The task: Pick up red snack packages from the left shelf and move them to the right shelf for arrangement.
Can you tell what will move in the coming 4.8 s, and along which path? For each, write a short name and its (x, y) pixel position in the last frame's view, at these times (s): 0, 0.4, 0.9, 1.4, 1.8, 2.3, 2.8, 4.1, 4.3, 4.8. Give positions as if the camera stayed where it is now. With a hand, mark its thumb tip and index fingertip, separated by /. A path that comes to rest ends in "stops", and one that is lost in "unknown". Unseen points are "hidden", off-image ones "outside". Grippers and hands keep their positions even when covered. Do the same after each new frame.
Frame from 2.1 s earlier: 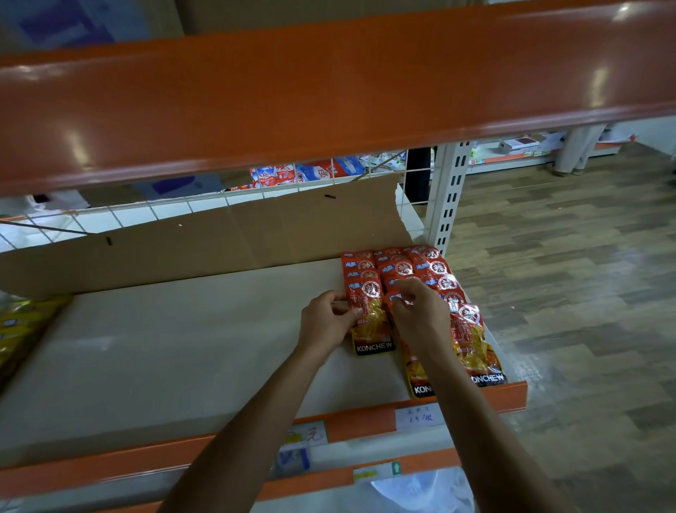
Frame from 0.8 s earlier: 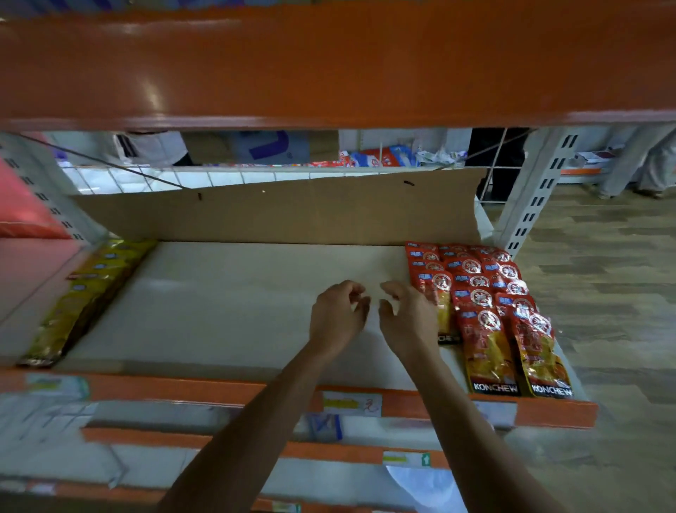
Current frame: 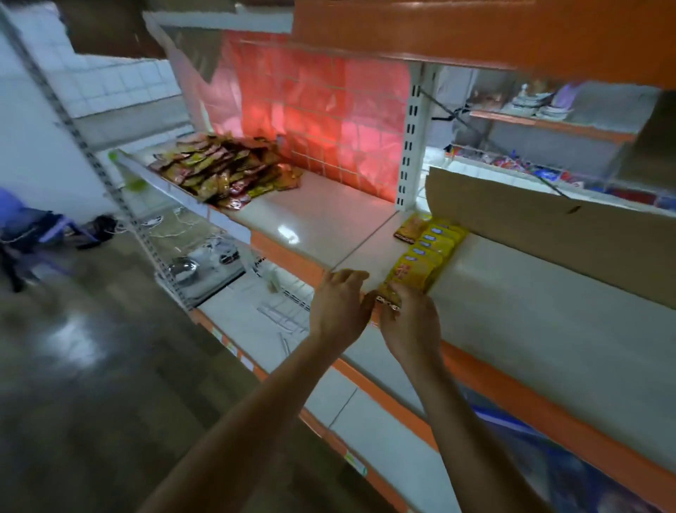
red and gold snack packet: hidden hidden (205, 177) (206, 175) (221, 173) (275, 187) (372, 224) outside outside outside
red and gold snack packet: hidden hidden (217, 174) (218, 172) (228, 176) (287, 190) (391, 233) outside outside outside
left hand: (371, 291)/(365, 275) (276, 235)/(269, 223) (224, 193)/(218, 191) (222, 184)/(200, 185) (235, 184)/(226, 179) (284, 187)/(286, 191) (380, 225)/(380, 226) outside outside outside
right hand: (385, 308)/(386, 291) (287, 244)/(289, 232) (246, 203)/(248, 195) (226, 185)/(231, 184) (242, 190)/(239, 187) (301, 202)/(305, 201) (409, 241)/(415, 247) outside outside outside

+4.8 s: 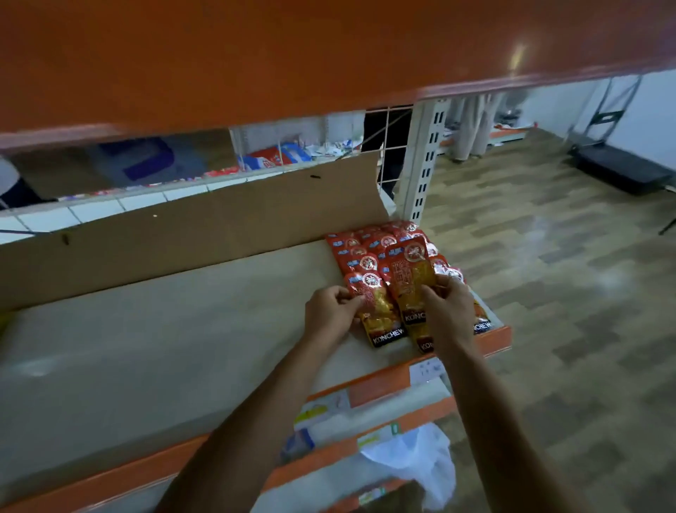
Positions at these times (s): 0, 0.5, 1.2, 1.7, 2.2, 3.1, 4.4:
red and gold snack packet: (375, 308) (376, 309) (371, 283) (371, 283) hidden hidden hidden
red and gold snack packet: (410, 281) (395, 291) (387, 324) (383, 324) stops
left hand: (362, 296)/(356, 299) (371, 274)/(358, 274) (371, 312)/(358, 311) (357, 308)/(343, 311) (166, 383)/(154, 371) outside outside
right hand: (420, 287)/(420, 278) (404, 291)/(407, 278) (413, 292)/(410, 284) (388, 305)/(384, 295) (197, 374)/(194, 352) outside outside

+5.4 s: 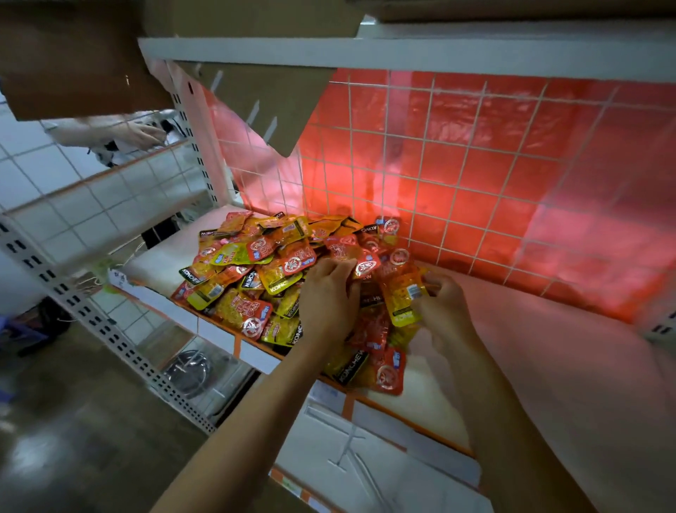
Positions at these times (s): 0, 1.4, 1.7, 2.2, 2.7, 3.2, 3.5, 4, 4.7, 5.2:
red and gold snack packet: (352, 264) outside outside outside outside outside outside outside outside outside
red and gold snack packet: (401, 288) outside hidden hidden hidden hidden hidden hidden hidden hidden
left hand: (354, 281)/(352, 262) outside unknown
right hand: (410, 303)/(410, 280) outside unknown

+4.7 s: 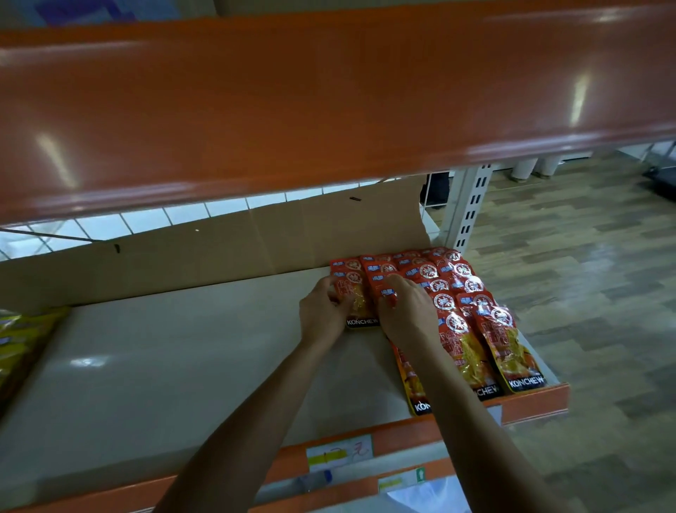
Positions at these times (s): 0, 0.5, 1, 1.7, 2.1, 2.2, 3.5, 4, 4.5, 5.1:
red and gold snack packet: (357, 297) (359, 295) (351, 295) (343, 292) stops
left hand: (352, 290)/(337, 274) (356, 290)/(339, 274) (341, 289)/(331, 278) (37, 394)/(38, 377) outside outside outside outside outside outside
right hand: (386, 295)/(386, 274) (385, 299)/(386, 278) (359, 301)/(360, 288) (70, 404)/(77, 367) outside outside outside outside outside outside

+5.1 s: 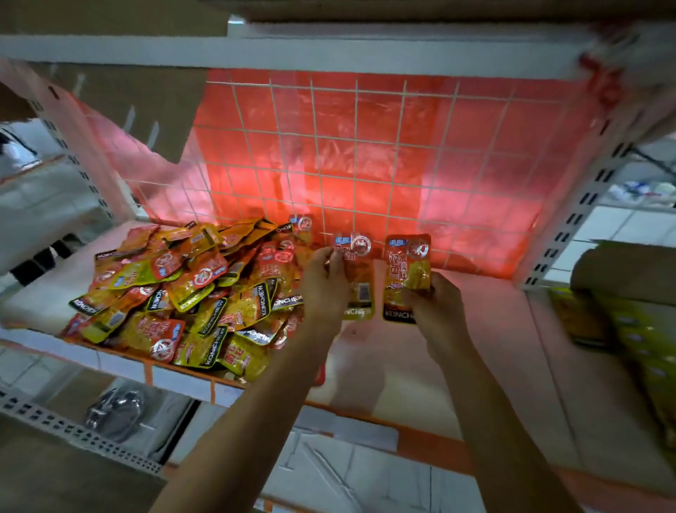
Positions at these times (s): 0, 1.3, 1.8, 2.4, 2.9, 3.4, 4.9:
red and gold snack packet: (356, 277) outside outside outside outside outside outside
red and gold snack packet: (406, 278) outside outside outside outside outside outside
left hand: (337, 250)/(344, 255) outside outside outside outside outside outside
right hand: (399, 293)/(399, 282) outside outside outside outside outside outside

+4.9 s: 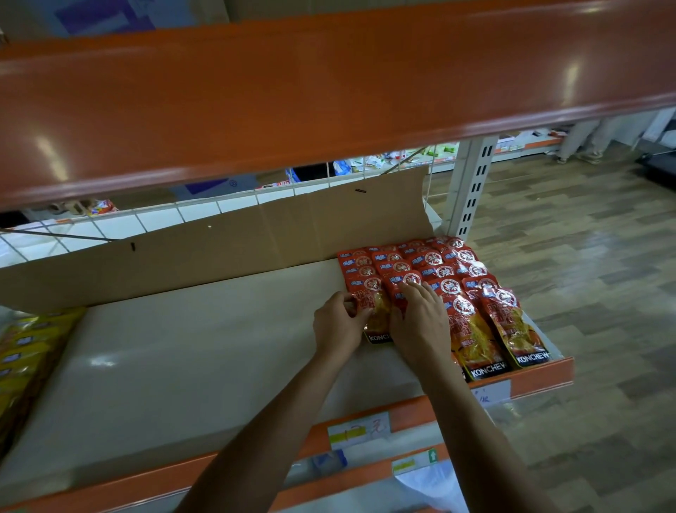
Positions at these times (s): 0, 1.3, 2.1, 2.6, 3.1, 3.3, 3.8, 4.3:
left hand: (373, 305)/(353, 294) outside outside outside outside outside outside outside
right hand: (395, 304)/(402, 282) outside outside outside outside outside outside outside

